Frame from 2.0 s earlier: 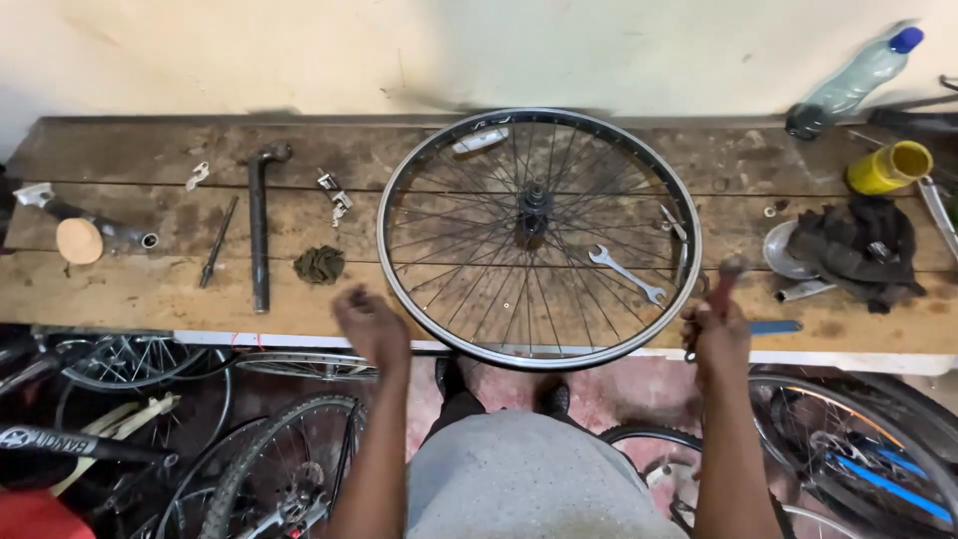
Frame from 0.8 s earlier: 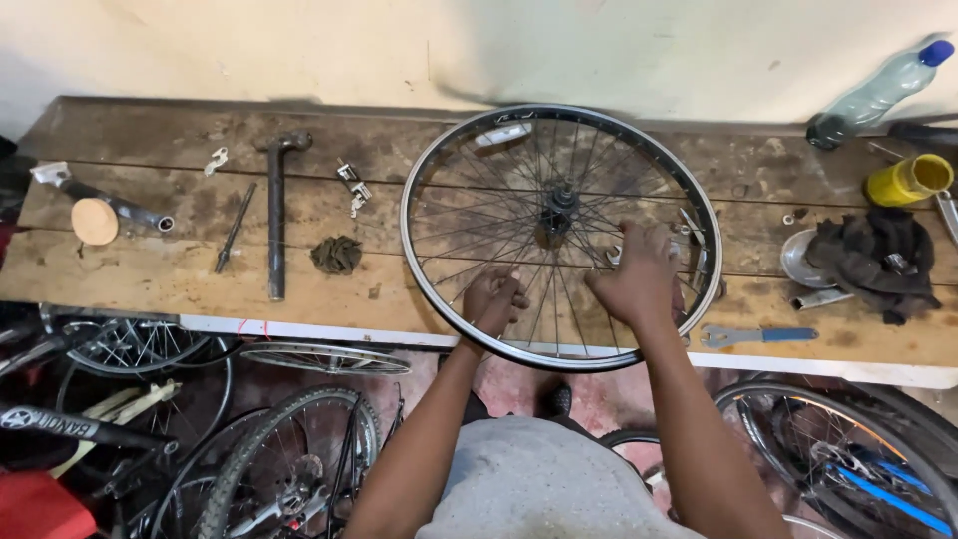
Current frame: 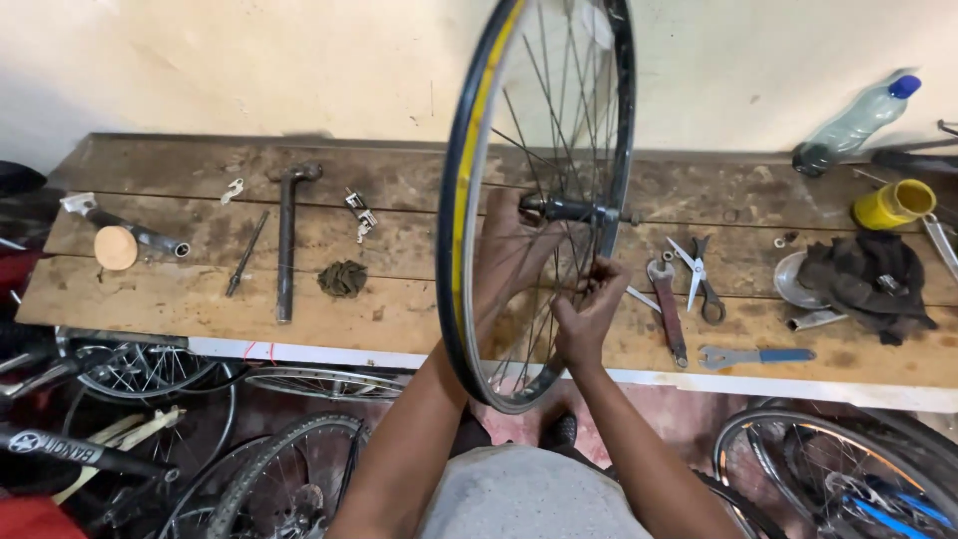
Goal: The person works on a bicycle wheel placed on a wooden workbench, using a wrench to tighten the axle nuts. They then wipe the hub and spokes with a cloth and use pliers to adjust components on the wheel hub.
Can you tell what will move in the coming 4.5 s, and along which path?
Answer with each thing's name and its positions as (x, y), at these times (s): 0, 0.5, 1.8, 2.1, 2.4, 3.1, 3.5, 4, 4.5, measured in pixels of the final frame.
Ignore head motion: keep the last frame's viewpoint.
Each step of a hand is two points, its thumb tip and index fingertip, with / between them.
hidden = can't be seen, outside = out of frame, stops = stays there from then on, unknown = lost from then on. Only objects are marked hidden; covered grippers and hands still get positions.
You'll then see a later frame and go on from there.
bicycle wheel with yellow rim tape: (545, 198) (552, 211) (528, 207) (528, 209) (514, 198) (495, 206) (504, 204) (517, 209) (527, 209)
small metal axle nut: hidden hidden (578, 231) (581, 230) (574, 222) (558, 223) (564, 219) (572, 225) (578, 227)
left hand: (557, 221)/(526, 176) (576, 239)/(558, 248) (494, 209)/(478, 176) (489, 221)/(470, 186) (459, 259)/(441, 227) (486, 241)/(452, 201) (512, 226)/(469, 182) (513, 233)/(488, 198) (510, 220)/(503, 206)
right hand: (560, 294)/(601, 262) (580, 306)/(607, 274) (590, 227)/(584, 227) (594, 229)/(591, 233) (594, 226)/(594, 221) (589, 223)/(586, 212) (579, 232)/(583, 213) (588, 230)/(598, 209) (588, 230)/(603, 207)

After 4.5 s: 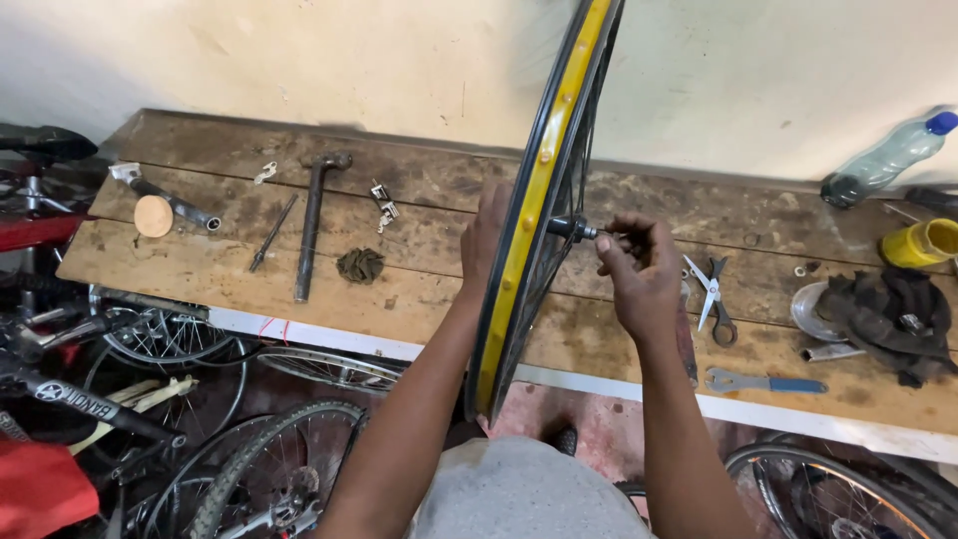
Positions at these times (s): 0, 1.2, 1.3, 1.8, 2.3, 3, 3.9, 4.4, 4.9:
small metal axle nut: (593, 234) (596, 227) (597, 228) (604, 229) (604, 232) (611, 234) (622, 237) (601, 304) (609, 295)
left hand: (526, 222)/(521, 208) (529, 201)/(524, 210) (525, 197)/(523, 210) (517, 186)/(527, 208) (529, 207)/(518, 213) (522, 209)/(516, 212) (515, 197)/(519, 213) (517, 209)/(511, 207) (516, 214)/(511, 204)
right hand: (602, 237)/(619, 216) (607, 238)/(614, 224) (603, 236)/(620, 218) (612, 240)/(623, 220) (612, 238)/(616, 226) (606, 243)/(619, 224) (617, 240)/(626, 226) (595, 303)/(610, 304) (601, 293)/(610, 289)

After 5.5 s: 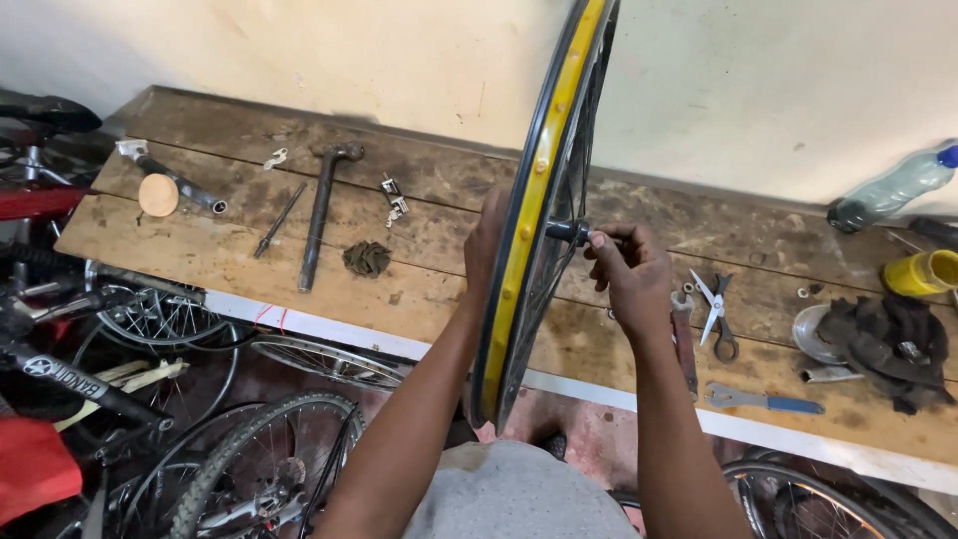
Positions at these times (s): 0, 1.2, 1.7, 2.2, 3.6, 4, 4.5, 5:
bicycle wheel with yellow rim tape: (543, 213) (507, 228) (574, 235) (572, 221) (614, 223) (595, 221) (581, 223) (576, 226)
left hand: (532, 230)/(519, 200) (534, 267)/(513, 226) (558, 246)/(548, 216) (553, 237)/(540, 196) (571, 241)/(566, 219) (565, 235)/(561, 225) (557, 236)/(555, 221) (556, 235)/(551, 219)
right hand: (597, 235)/(601, 233) (617, 305)/(622, 298) (612, 318)/(616, 312) (637, 292)/(644, 292) (647, 239)/(645, 241) (633, 250)/(642, 241) (629, 246)/(628, 246) (623, 250)/(632, 234)

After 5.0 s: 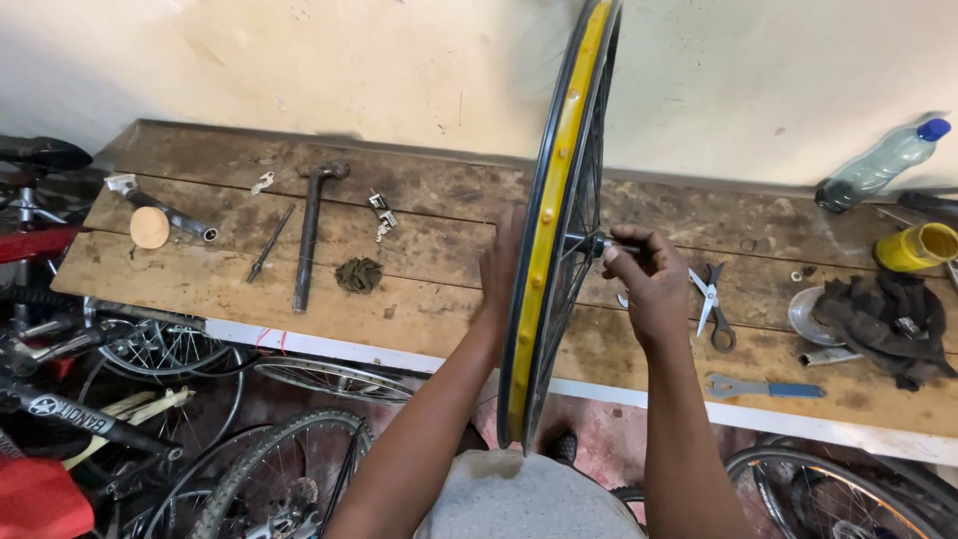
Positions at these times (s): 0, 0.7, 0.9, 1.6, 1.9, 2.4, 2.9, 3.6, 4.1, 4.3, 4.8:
left hand: (542, 238)/(536, 222) (548, 244)/(541, 230) (551, 243)/(543, 226) (554, 240)/(509, 215) (545, 251)/(521, 227) (551, 250)/(521, 225) (544, 263)/(506, 237) (557, 254)/(503, 225) (564, 247)/(503, 206) (558, 244)/(517, 211) (562, 243)/(514, 215)

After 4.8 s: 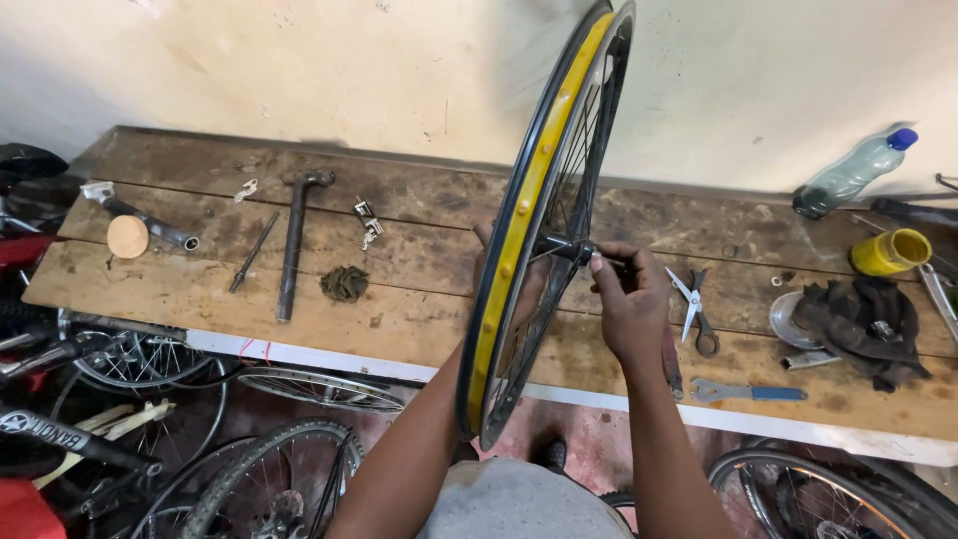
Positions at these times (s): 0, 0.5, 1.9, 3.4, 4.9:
left hand: (549, 249)/(501, 222) (548, 252)/(488, 216) (529, 267)/(481, 228) (546, 255)/(502, 231) (517, 228)/(511, 236)

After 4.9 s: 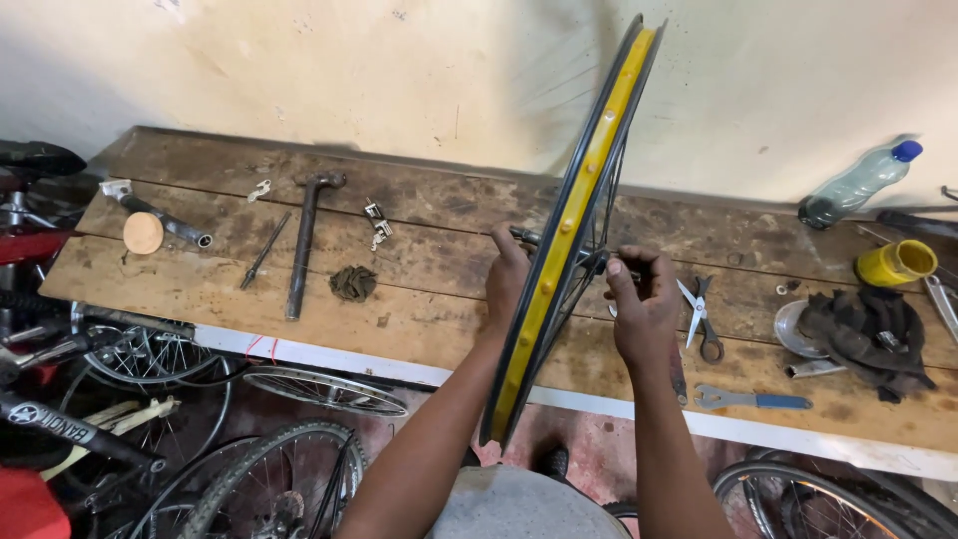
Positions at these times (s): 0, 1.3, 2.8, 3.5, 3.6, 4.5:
bicycle wheel with yellow rim tape: (573, 243) (575, 244) (598, 252) (584, 242) stops
left hand: (528, 229)/(522, 238) (493, 222)/(543, 260) (551, 259)/(512, 224) (535, 240)/(534, 256) (526, 235)/(539, 259) (503, 230)/(550, 268)

